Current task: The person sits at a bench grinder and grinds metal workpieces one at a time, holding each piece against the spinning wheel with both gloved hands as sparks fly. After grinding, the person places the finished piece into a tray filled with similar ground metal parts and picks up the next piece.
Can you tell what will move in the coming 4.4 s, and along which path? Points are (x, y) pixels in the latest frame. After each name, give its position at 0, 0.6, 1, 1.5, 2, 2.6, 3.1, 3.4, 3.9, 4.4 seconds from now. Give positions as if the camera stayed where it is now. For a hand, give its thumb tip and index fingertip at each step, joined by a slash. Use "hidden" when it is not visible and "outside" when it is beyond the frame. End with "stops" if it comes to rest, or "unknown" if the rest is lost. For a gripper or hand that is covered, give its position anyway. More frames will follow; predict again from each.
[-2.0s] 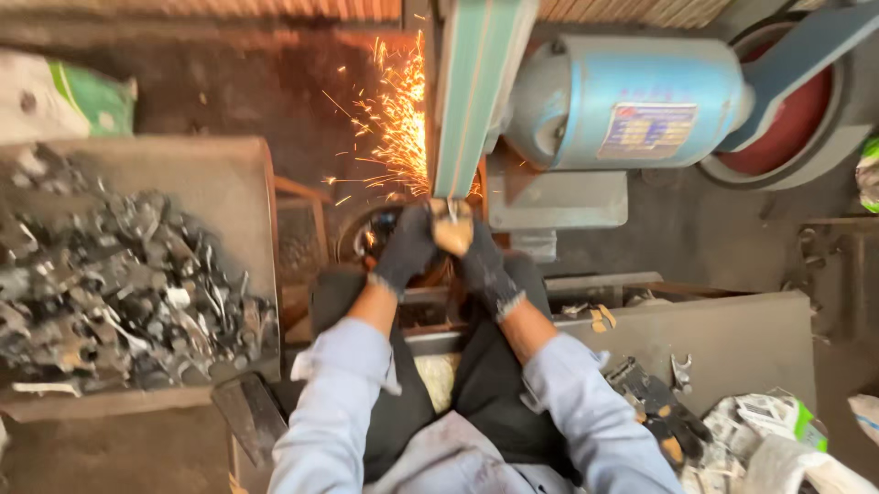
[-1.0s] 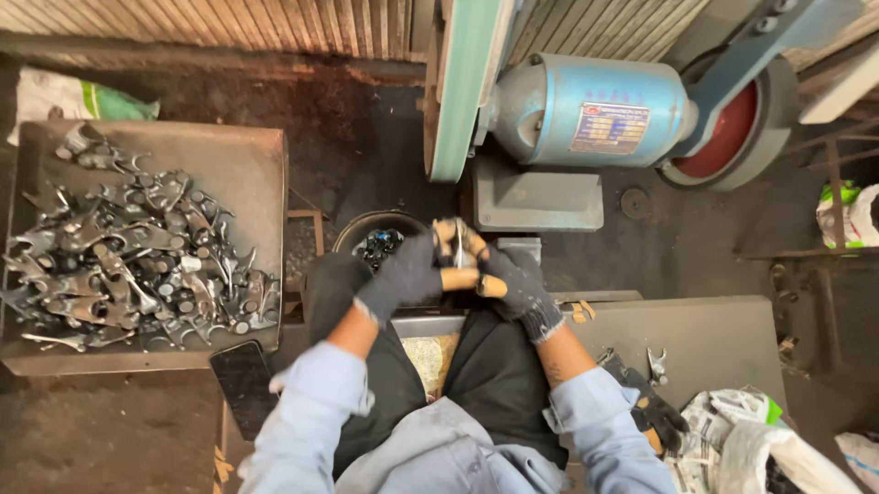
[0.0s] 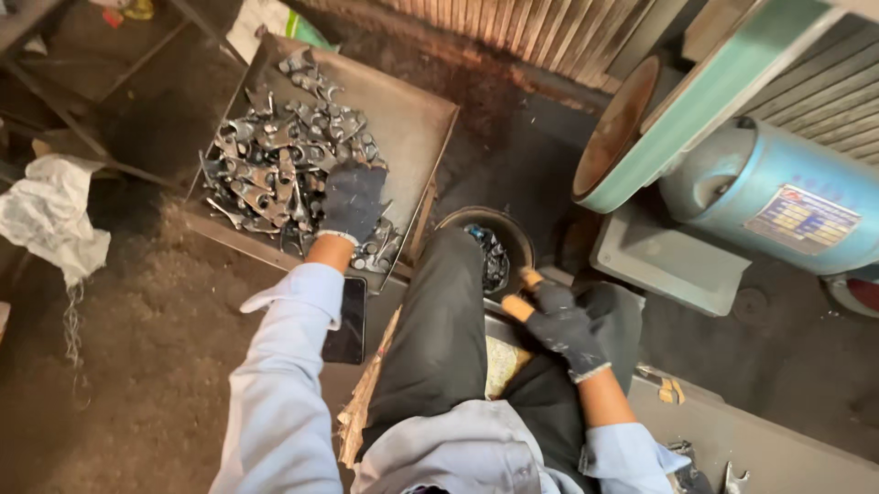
forked metal workpiece: hidden (566, 298) (579, 281) (579, 235) hidden hidden hidden hidden hidden hidden
left hand: (385, 198)/(379, 183) (550, 337)/(551, 273) (570, 311)/(583, 279) (580, 249)/(590, 237) (414, 169)/(399, 144) (401, 185)/(404, 172) (402, 185)/(388, 168) (397, 171)/(398, 156) (425, 169)/(418, 149) (551, 331)/(558, 272)
right hand: (509, 305)/(525, 275) (547, 313)/(541, 304) (569, 308)/(575, 275) (567, 244)/(571, 236) (534, 292)/(548, 265) (507, 298)/(522, 271) (502, 312)/(521, 280) (494, 312)/(510, 281) (489, 306)/(504, 273) (551, 315)/(539, 303)

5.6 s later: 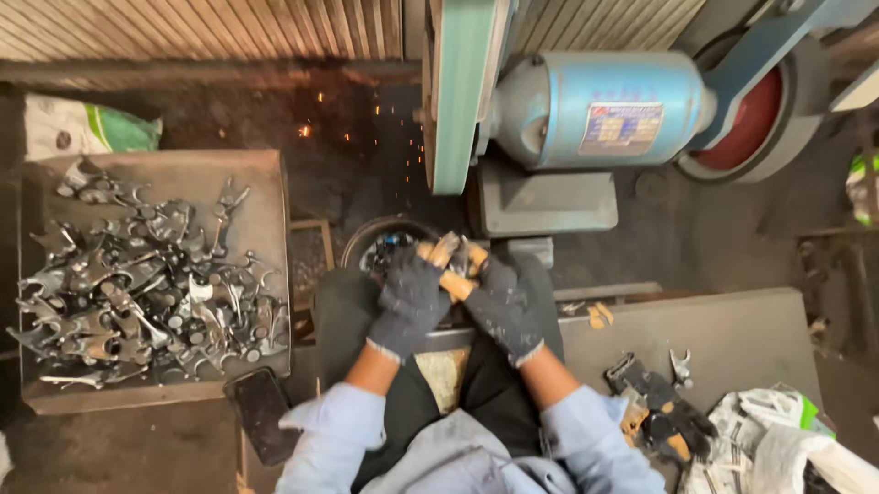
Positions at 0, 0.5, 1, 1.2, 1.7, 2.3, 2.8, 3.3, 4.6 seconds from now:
forked metal workpiece: (455, 254) (460, 255) (461, 220) hidden hidden hidden hidden hidden hidden
forked metal workpiece: (229, 198) (229, 198) (229, 198) (229, 198) (341, 210) (467, 266) (456, 211) hidden hidden
forked metal workpiece: (220, 236) (220, 236) (220, 236) (220, 236) (220, 236) (220, 236) (220, 236) hidden (447, 215)
left hand: (465, 278)/(451, 235) (473, 286)/(470, 257) (469, 247)/(472, 229) (344, 238)/(335, 209) (376, 239)/(350, 216) (476, 299)/(465, 257) (462, 225)/(467, 217) (230, 231)/(221, 216) (457, 227)/(463, 215)
right hand: (454, 276)/(454, 257) (481, 286)/(474, 259) (450, 240)/(446, 225) (460, 264)/(465, 241) (398, 302)/(412, 246) (477, 306)/(473, 279) (453, 234)/(446, 238) (428, 314)/(439, 282) (448, 225)/(441, 213)

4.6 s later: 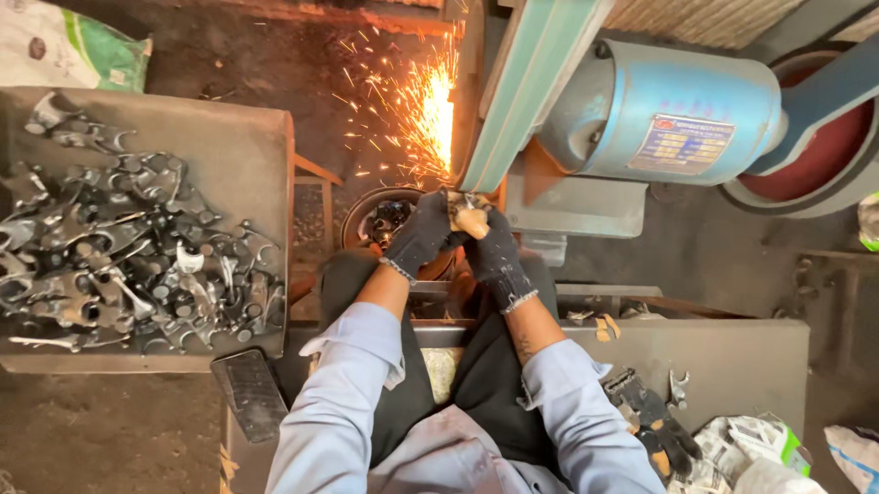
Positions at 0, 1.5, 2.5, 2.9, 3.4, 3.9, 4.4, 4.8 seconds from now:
forked metal workpiece: hidden (268, 161) (478, 282) (473, 209) (480, 239) hidden hidden hidden
forked metal workpiece: hidden hidden hidden hidden hidden hidden (454, 286) (471, 280)
left hand: (473, 216)/(480, 203) (275, 172)/(260, 153) (491, 335)/(476, 278) (487, 228)/(492, 222) (491, 276)/(494, 222) (228, 228)/(214, 219) (452, 314)/(451, 281) (477, 333)/(473, 269)
right hand: (464, 215)/(457, 199) (406, 315)/(411, 279) (473, 316)/(480, 284) (461, 255)/(457, 242) (485, 265)/(491, 214) (418, 315)/(429, 267) (475, 287)/(446, 282) (468, 303)/(460, 297)

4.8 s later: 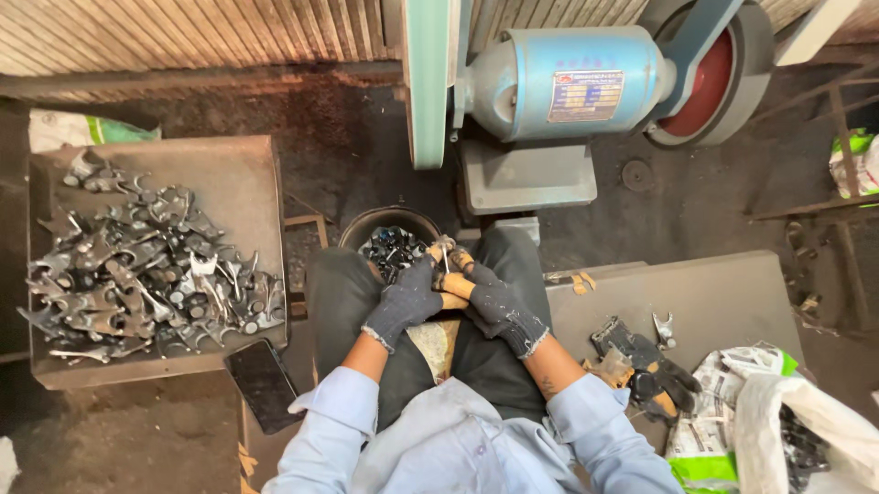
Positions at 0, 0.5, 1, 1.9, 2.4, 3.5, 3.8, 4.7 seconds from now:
forked metal workpiece: (446, 257) (448, 225) (439, 200) hidden hidden hidden hidden hidden
forked metal workpiece: hidden hidden hidden hidden (429, 243) (440, 194) (420, 219) hidden
left hand: (459, 302)/(447, 249) (461, 258)/(458, 225) (439, 196)/(449, 195) (221, 273)/(194, 269) (448, 271)/(434, 251) (445, 202)/(455, 192) (391, 239)/(373, 193) (326, 250)/(320, 237)
right hand: (447, 277)/(440, 276) (466, 261)/(456, 227) (434, 224)/(439, 212) (390, 297)/(399, 261) (438, 246)/(418, 245) (444, 200)/(436, 196) (448, 237)/(459, 213) (391, 292)/(399, 236)

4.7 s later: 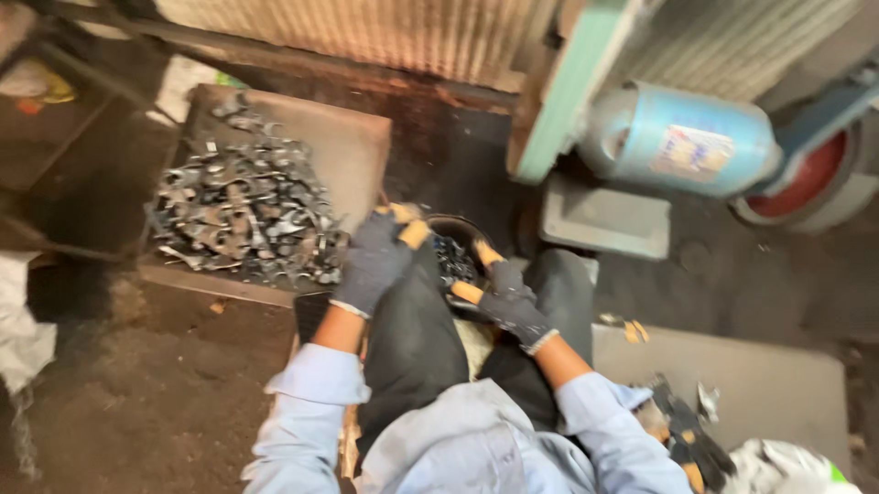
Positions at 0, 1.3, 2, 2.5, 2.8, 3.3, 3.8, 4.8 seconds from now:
forked metal workpiece: (398, 213) (517, 217) hidden hidden hidden hidden hidden hidden
forked metal workpiece: hidden hidden hidden hidden hidden (496, 258) (519, 272) (535, 241)
left hand: (417, 231)/(413, 219) (523, 227)/(529, 221) (347, 202)/(339, 187) (332, 227)/(326, 212) (333, 214)/(325, 198) (504, 287)/(478, 244) (533, 318)/(531, 270) (536, 274)/(548, 220)
right hand: (456, 288)/(477, 240) (505, 237)/(510, 222) (469, 304)/(479, 277) (463, 307)/(471, 275) (471, 309)/(479, 278) (510, 262)/(489, 258) (515, 286)/(508, 272) (516, 274)/(547, 210)

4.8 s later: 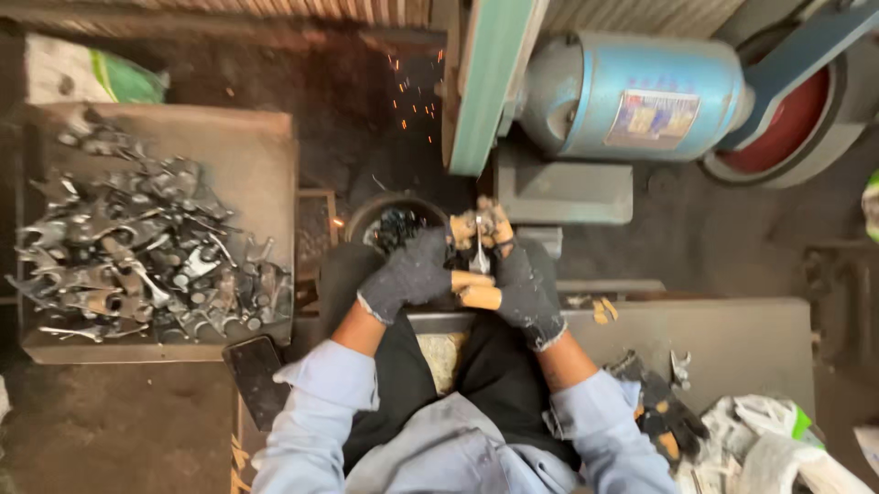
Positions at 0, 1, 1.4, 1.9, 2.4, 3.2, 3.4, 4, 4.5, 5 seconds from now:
forked metal workpiece: hidden (411, 243) (478, 265) (466, 193) (443, 228) hidden hidden hidden hidden hidden
forked metal workpiece: hidden hidden hidden hidden hidden (319, 245) (456, 262) (477, 248) (462, 203) (412, 247)
left hand: (485, 283)/(491, 217) (412, 260)/(396, 239) (488, 301)/(479, 249) (466, 204)/(477, 196) (445, 261)/(428, 201) (350, 254)/(301, 222) (459, 297)/(428, 252) (482, 289)/(486, 256) (469, 208)/(478, 193) (382, 257)/(357, 224)
right hand: (462, 287)/(489, 204) (410, 280)/(424, 257) (472, 289)/(459, 275) (451, 211)/(446, 203) (458, 245)/(471, 213) (399, 283)/(402, 259) (447, 270)/(429, 259) (480, 291)/(480, 253) (478, 192)/(464, 190) (449, 278)/(454, 244)

